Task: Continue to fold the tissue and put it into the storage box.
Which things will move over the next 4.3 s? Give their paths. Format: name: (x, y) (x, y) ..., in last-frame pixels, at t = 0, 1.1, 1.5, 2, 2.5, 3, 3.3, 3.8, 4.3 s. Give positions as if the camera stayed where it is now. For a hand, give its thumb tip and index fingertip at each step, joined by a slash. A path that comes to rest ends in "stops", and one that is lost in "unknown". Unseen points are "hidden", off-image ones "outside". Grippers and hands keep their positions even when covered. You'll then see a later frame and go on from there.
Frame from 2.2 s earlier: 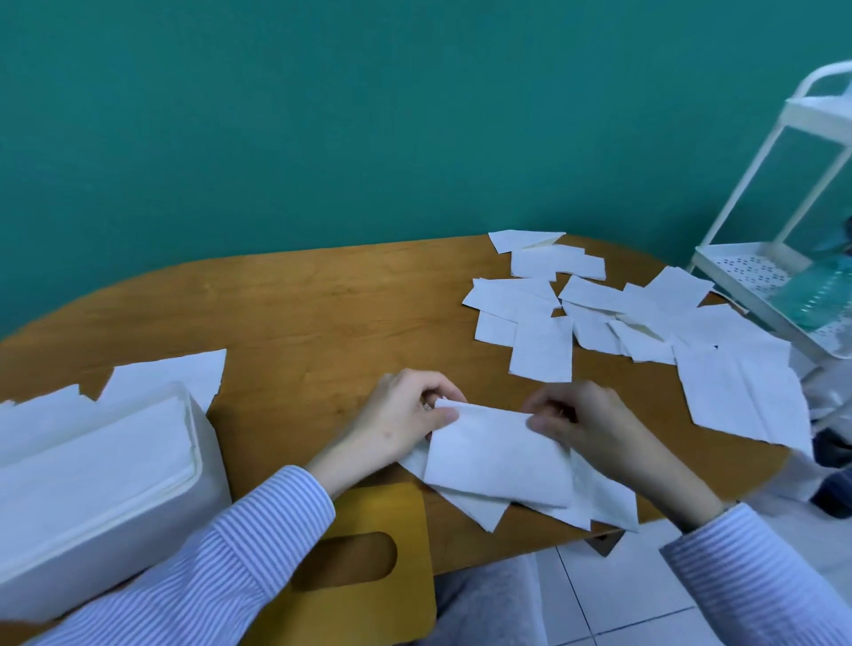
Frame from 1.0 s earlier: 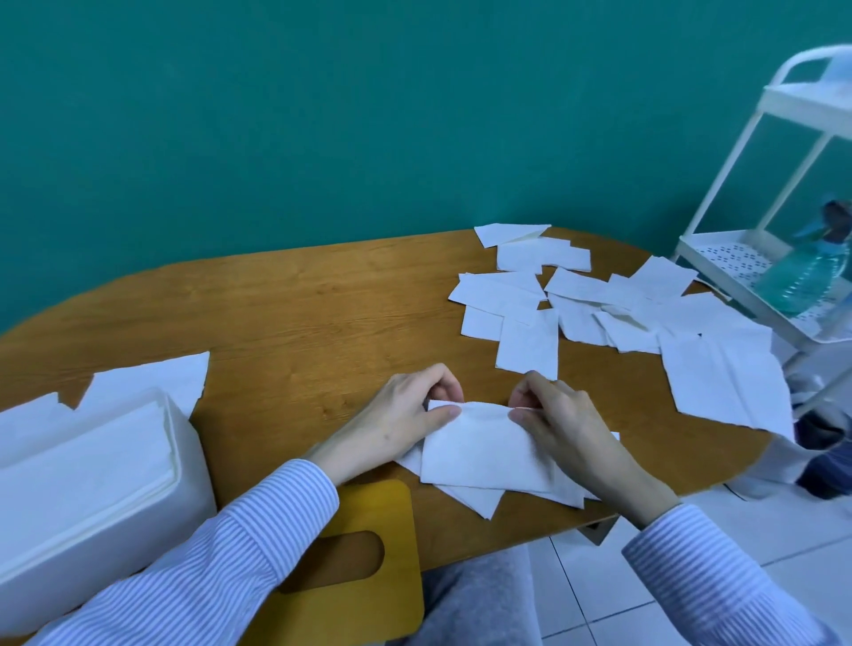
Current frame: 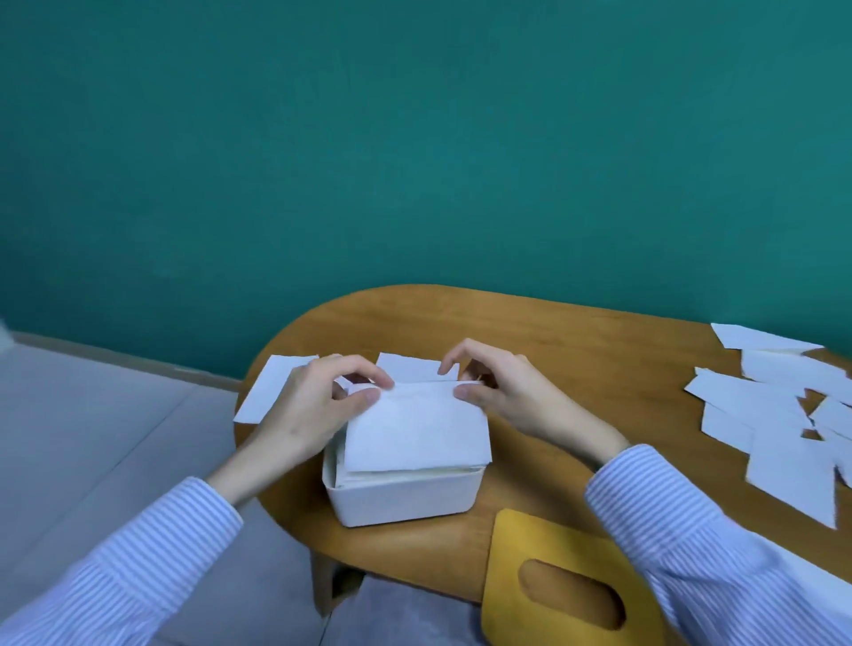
folded white tissues: (417, 428) (415, 450) (361, 423) stops
folded white tissues: (812, 575) (812, 575) (812, 575) outside (811, 594) (823, 597) outside outside outside
left hand: (377, 390)/(390, 388) (404, 453)/(413, 419) (534, 441)/(541, 399) (711, 545)/(717, 516) (752, 539)/(741, 516) (771, 528)/(771, 525) (817, 531)/(826, 517) (791, 561)/(795, 546) (815, 540)/(816, 535)
right hand: (456, 388)/(445, 376) (427, 457)/(407, 427) (569, 459)/(552, 423) (789, 596)/(759, 557) (835, 600)/(814, 562) (837, 581)/(843, 581) outside outside outside

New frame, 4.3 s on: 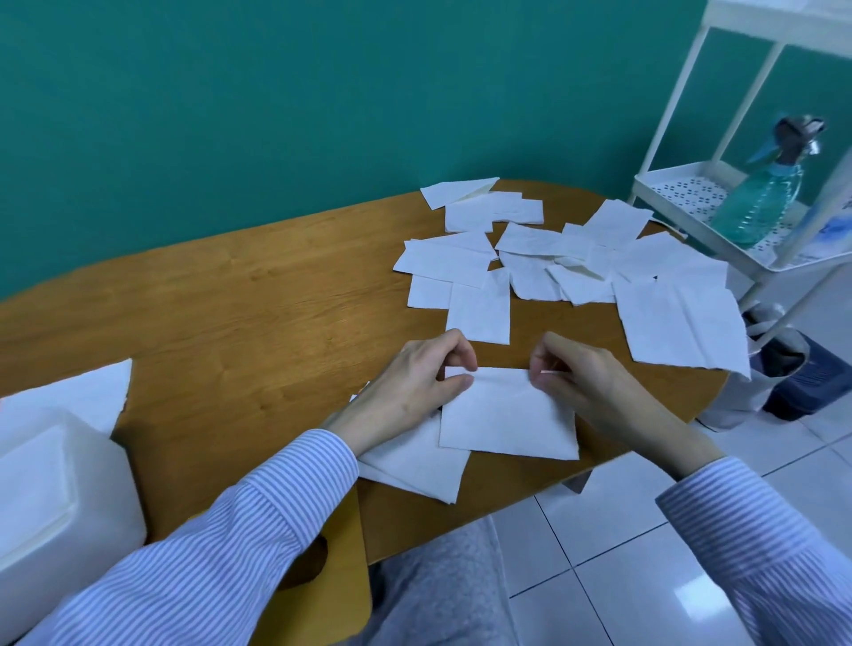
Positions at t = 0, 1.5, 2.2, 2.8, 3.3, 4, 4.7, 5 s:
folded white tissues: (509, 414) (26, 499) (81, 499) outside stops
folded white tissues: (415, 461) (415, 461) (415, 461) (415, 461) (394, 441) (432, 435) (427, 433) (431, 424)
left hand: (473, 374)/(472, 369) outside outside (99, 451)/(119, 395) (359, 441)/(375, 404) (406, 412)/(419, 401) (408, 395)/(426, 397) (390, 380)/(411, 380)
right hand: (538, 377)/(539, 379) outside (1, 525)/outside (199, 443)/(184, 419) (420, 461)/(401, 425) (450, 423)/(436, 378) (453, 400)/(446, 386) (459, 383)/(445, 380)

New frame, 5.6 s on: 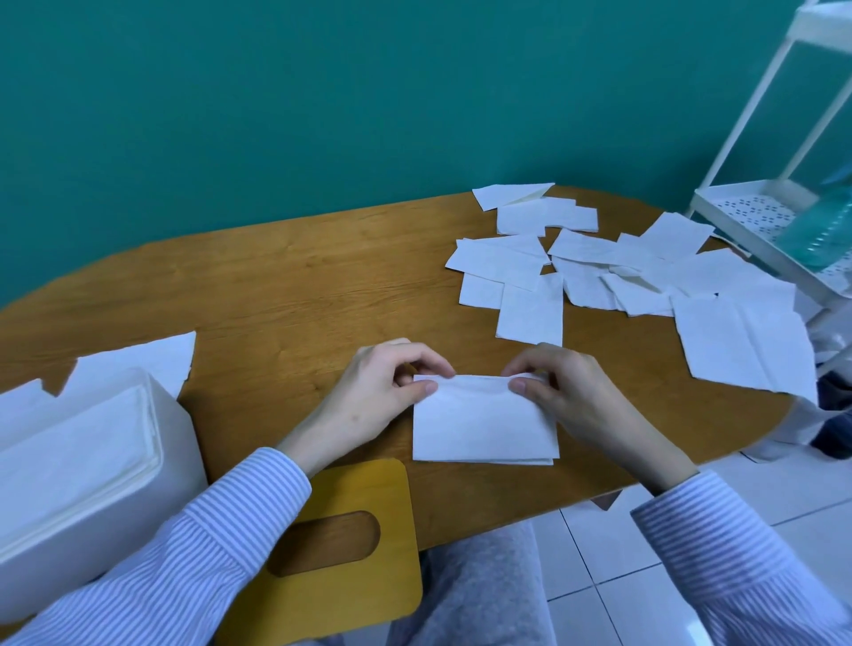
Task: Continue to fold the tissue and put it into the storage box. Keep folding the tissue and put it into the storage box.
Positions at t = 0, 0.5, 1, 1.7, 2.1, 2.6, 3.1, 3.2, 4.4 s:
folded white tissues: (483, 421) (480, 425) (484, 434) (166, 413) outside outside (175, 399) (212, 381) (279, 292)
white plastic storage box: (93, 495) (93, 495) (93, 495) (93, 495) (93, 495) (91, 506) (238, 414) (267, 398) (313, 315)
left hand: (433, 381)/(453, 375) (434, 391)/(453, 387) (451, 407)/(474, 406) (110, 386)/(133, 365) outside outside (158, 420)/(168, 366) (193, 401)/(205, 350) (96, 382)/(108, 339)
right hand: (508, 380)/(502, 382) (507, 392)/(493, 387) (500, 409)/(486, 393) (245, 339)/(208, 351) (71, 408)/(23, 432) (55, 491)/(26, 463) (242, 395)/(195, 374) (272, 378)/(229, 355) (149, 367)/(95, 360)

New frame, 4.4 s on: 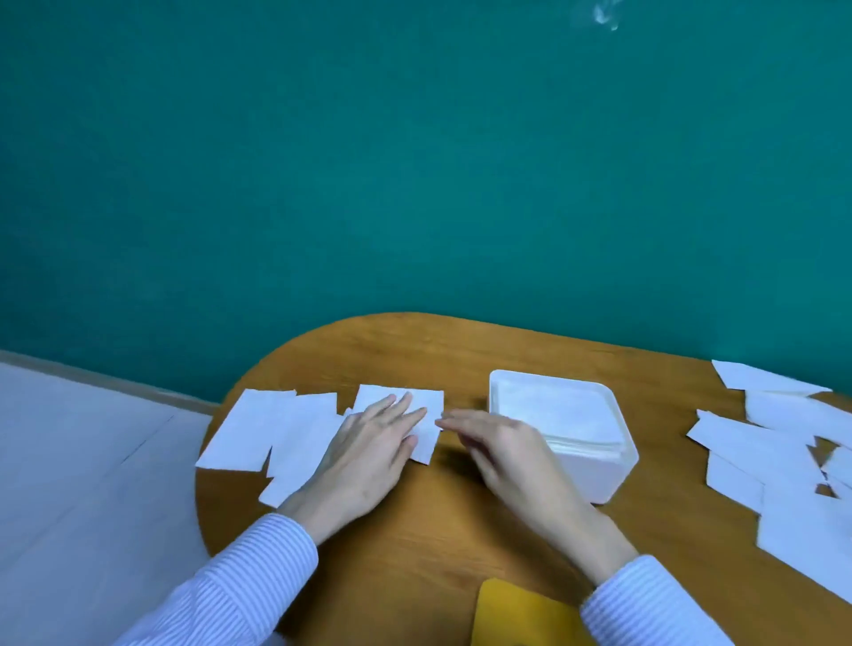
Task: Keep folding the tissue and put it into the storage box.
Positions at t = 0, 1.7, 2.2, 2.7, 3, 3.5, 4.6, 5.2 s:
folded white tissues: (403, 414) (430, 487) (435, 481) (441, 474) (408, 497) (425, 522) (436, 509) (444, 521)
left hand: (416, 430)/(426, 398) (387, 473)/(389, 477) unknown

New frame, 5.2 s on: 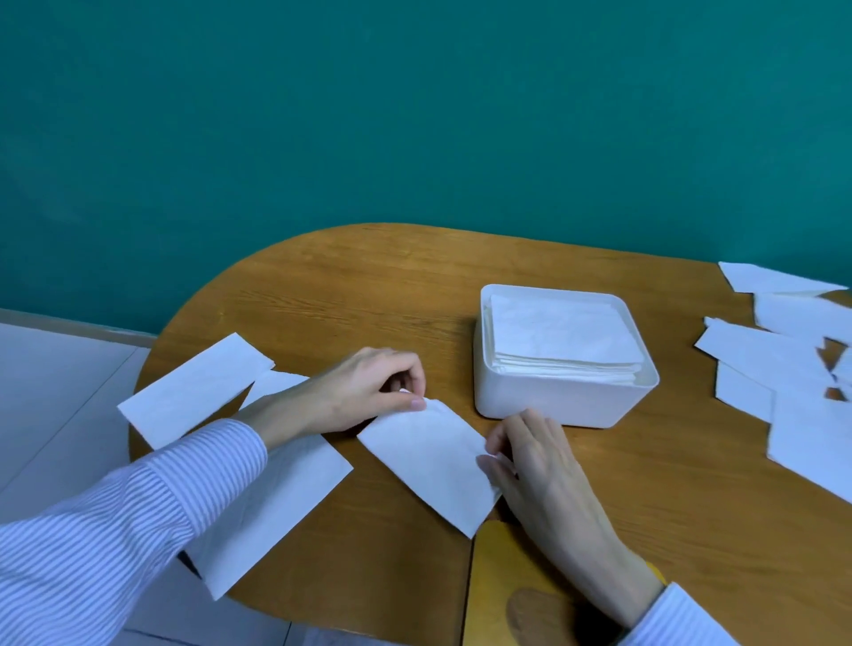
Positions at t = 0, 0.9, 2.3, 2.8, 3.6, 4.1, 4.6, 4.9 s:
folded white tissues: (433, 461) (522, 334) (594, 318) stops
folded white tissues: (273, 499) hidden (286, 469) (321, 509) (343, 472) (355, 471) (358, 477) (307, 454)
left hand: (425, 401)/(418, 399) (533, 312)/(538, 275) (266, 505)/(289, 452) (279, 504)/(281, 460) (283, 462)/(278, 449) (306, 461)/(294, 446) (306, 466)/(326, 440) (245, 435)/(259, 421)
right hand: (480, 460)/(490, 455) (605, 300)/(602, 273) (314, 481)/(285, 468) (351, 485)/(336, 456) (361, 417)/(358, 426) (369, 430)/(355, 418) (372, 433)/(359, 440) (318, 392)/(307, 406)

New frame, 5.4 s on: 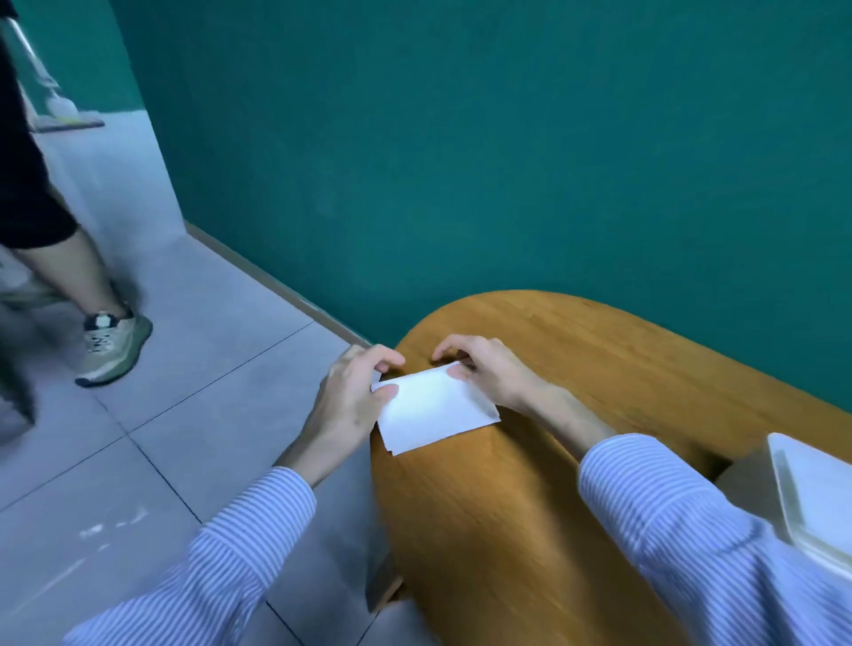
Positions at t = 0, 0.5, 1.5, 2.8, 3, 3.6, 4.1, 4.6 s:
folded white tissues: (434, 406) (431, 421) outside (851, 535) outside outside stops
single folded white tissue: (437, 413) (432, 426) outside hidden hidden hidden hidden hidden
left hand: (390, 381)/(401, 356) (384, 389)/(408, 379) (833, 474)/outside (822, 511)/(826, 484) (839, 507)/(828, 469) outside outside outside
right hand: (451, 367)/(434, 361) (459, 378)/(457, 381) outside outside/(849, 498) outside/(851, 487) outside outside outside

